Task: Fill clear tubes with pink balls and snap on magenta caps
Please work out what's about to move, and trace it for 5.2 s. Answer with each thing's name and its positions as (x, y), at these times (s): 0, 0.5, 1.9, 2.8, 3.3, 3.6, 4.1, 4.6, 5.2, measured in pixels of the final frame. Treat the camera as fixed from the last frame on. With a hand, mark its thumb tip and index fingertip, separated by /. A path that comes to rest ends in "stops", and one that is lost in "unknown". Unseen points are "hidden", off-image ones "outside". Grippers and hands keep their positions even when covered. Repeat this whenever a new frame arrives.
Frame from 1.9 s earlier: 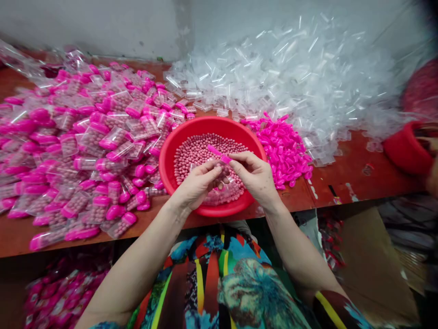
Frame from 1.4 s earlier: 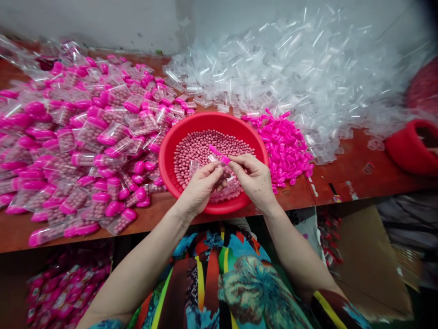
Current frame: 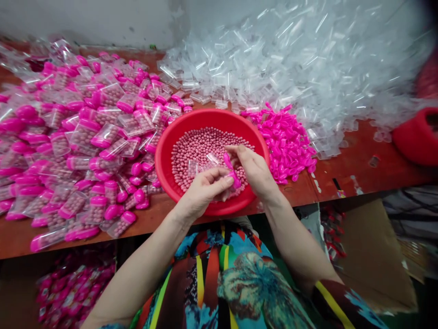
clear plastic tube: (223, 185) (217, 178) hidden hidden hidden hidden hidden hidden hidden
magenta cap: (232, 171) (223, 165) hidden hidden hidden hidden hidden hidden hidden
clear plastic tube: hidden hidden hidden (237, 156) (223, 165) (221, 176) (220, 179) (223, 178) (225, 176)
magenta cap: hidden hidden hidden hidden (282, 164) (229, 160) (234, 155) (224, 164) (232, 154)
left hand: (235, 177)/(232, 181) (225, 167)/(224, 168) (172, 130)/(166, 108) (241, 163)/(243, 160) (225, 162)/(231, 156) (216, 155)/(235, 168) (223, 168)/(227, 172) (225, 176)/(225, 174) (226, 182)/(228, 169)
right hand: (236, 148)/(221, 154) (208, 191)/(219, 155) (233, 152)/(227, 150) (268, 195)/(264, 188) (281, 165)/(279, 159) (238, 165)/(231, 161) (238, 162)/(238, 158) (233, 175)/(222, 163) (242, 164)/(239, 150)

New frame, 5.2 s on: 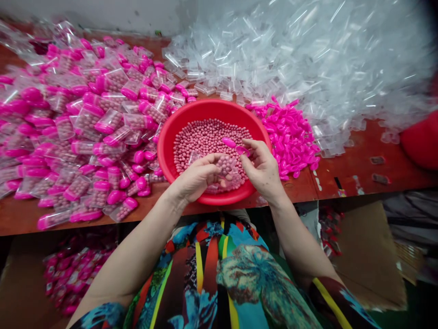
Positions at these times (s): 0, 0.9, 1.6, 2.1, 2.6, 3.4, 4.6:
clear plastic tube: (225, 166) (227, 164) (223, 160) (217, 161) (213, 167) (219, 168) hidden
magenta cap: (233, 145) (236, 154) (232, 149) (219, 148) (215, 155) (223, 157) hidden
left hand: (226, 172)/(229, 160) (226, 166)/(226, 156) (223, 163)/(222, 153) (222, 156)/(225, 155) (222, 156)/(223, 157) (226, 159)/(226, 161) (212, 150)/(214, 150)
right hand: (243, 156)/(241, 141) (237, 153)/(229, 147) (239, 151)/(233, 147) (226, 151)/(219, 148) (223, 162)/(216, 162) (228, 134)/(219, 130) (229, 164)/(228, 165)

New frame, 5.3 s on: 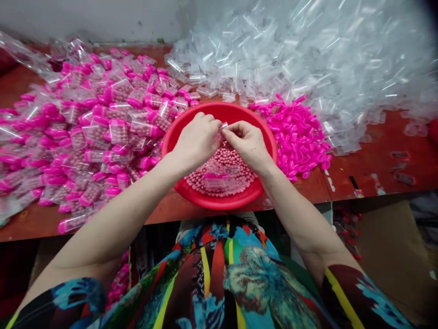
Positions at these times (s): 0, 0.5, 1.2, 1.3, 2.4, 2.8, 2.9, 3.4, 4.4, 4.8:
clear plastic tube: (223, 129) (246, 160) (233, 162) (231, 165) (222, 169) (221, 167) (221, 168) (220, 171) (226, 176) hidden
magenta cap: hidden hidden (285, 153) (270, 150) (225, 155) (223, 155) (224, 156) (221, 159) hidden hidden
left hand: (219, 135)/(222, 132) (239, 161)/(243, 162) (235, 166)/(239, 157) (233, 166)/(237, 158) (225, 163)/(230, 164) (225, 162)/(227, 164) (225, 162)/(228, 164) (226, 161)/(226, 166) (235, 171)/(236, 176) (149, 129)/(140, 109)
right hand: (221, 132)/(224, 136) (293, 150)/(289, 152) (284, 155)/(280, 149) (271, 154)/(268, 145) (229, 156)/(225, 154) (229, 157)/(225, 156) (230, 157)/(225, 156) (228, 161)/(221, 162) (221, 133)/(211, 138) (224, 155)/(223, 159)

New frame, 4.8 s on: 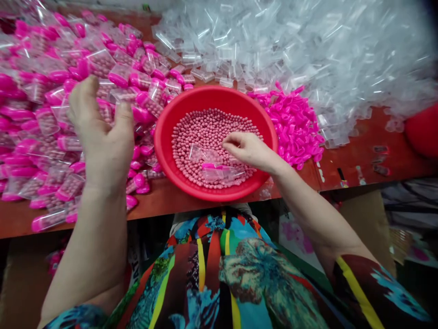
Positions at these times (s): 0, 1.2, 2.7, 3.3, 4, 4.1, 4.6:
clear plastic tube: hidden (224, 146) (223, 143) (225, 149) (226, 159) (226, 160) (225, 164)
magenta cap: (212, 166) (237, 137) (242, 125) (234, 135) (229, 146) (229, 147) (227, 150)
left hand: (141, 112)/(129, 87) (216, 143)/(219, 146) (227, 142)/(231, 138) (231, 148)/(233, 144) (232, 153)/(232, 150) (233, 154)/(232, 152) (232, 154)/(231, 154)
right hand: (224, 146)/(222, 150) (240, 141)/(237, 142) (241, 133)/(237, 118) (239, 141)/(233, 132) (236, 149)/(231, 147) (237, 150)/(232, 150) (234, 154)/(228, 155)

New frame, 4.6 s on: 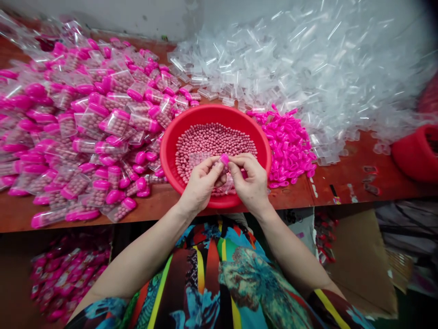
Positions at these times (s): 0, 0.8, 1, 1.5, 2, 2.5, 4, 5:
clear plastic tube: (222, 172) (229, 179) (234, 180) (220, 172) (166, 123) hidden hidden hidden
magenta cap: (224, 159) (235, 173) (243, 176) (221, 159) (168, 106) hidden hidden hidden
clear plastic tube: hidden hidden hidden hidden hidden (202, 146) (223, 151) (221, 166)
left hand: (229, 163)/(229, 163) (245, 176)/(241, 181) (242, 171)/(239, 176) (228, 157)/(228, 167) (178, 102)/(179, 115) (201, 147)/(208, 147) (224, 148)/(226, 152) (223, 171)/(226, 152)
right hand: (231, 163)/(226, 164) (233, 144)/(216, 139) (245, 143)/(229, 142) (218, 174)/(218, 156) (204, 163)/(208, 135) (222, 177)/(225, 180) (222, 174)/(220, 172) (231, 165)/(222, 163)

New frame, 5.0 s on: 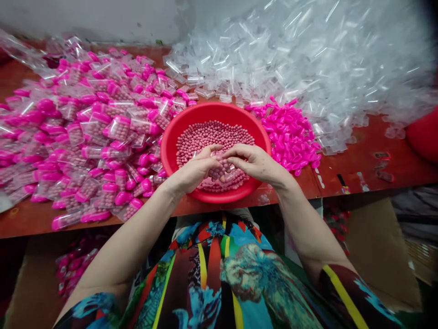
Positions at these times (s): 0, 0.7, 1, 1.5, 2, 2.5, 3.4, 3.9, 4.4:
clear plastic tube: (219, 163) (209, 165) (224, 164) (231, 165) (223, 162) (220, 168) (227, 164) (224, 166) (230, 172)
magenta cap: hidden hidden hidden (283, 164) (231, 146) (226, 155) (231, 153) (226, 155) (240, 166)
left hand: (222, 167)/(224, 149) (215, 157)/(215, 157) (227, 151)/(227, 156) (229, 172)/(235, 153) (234, 161)/(229, 157) (231, 164)/(228, 161) (233, 163)/(238, 155) (231, 160)/(232, 159) (241, 168)/(241, 171)
right hand: (229, 160)/(220, 159) (281, 137)/(275, 140) (280, 174)/(274, 169) (278, 164)/(282, 162) (236, 153)/(236, 138) (231, 175)/(220, 159) (237, 154)/(230, 150) (233, 160)/(222, 155) (246, 124)/(216, 133)

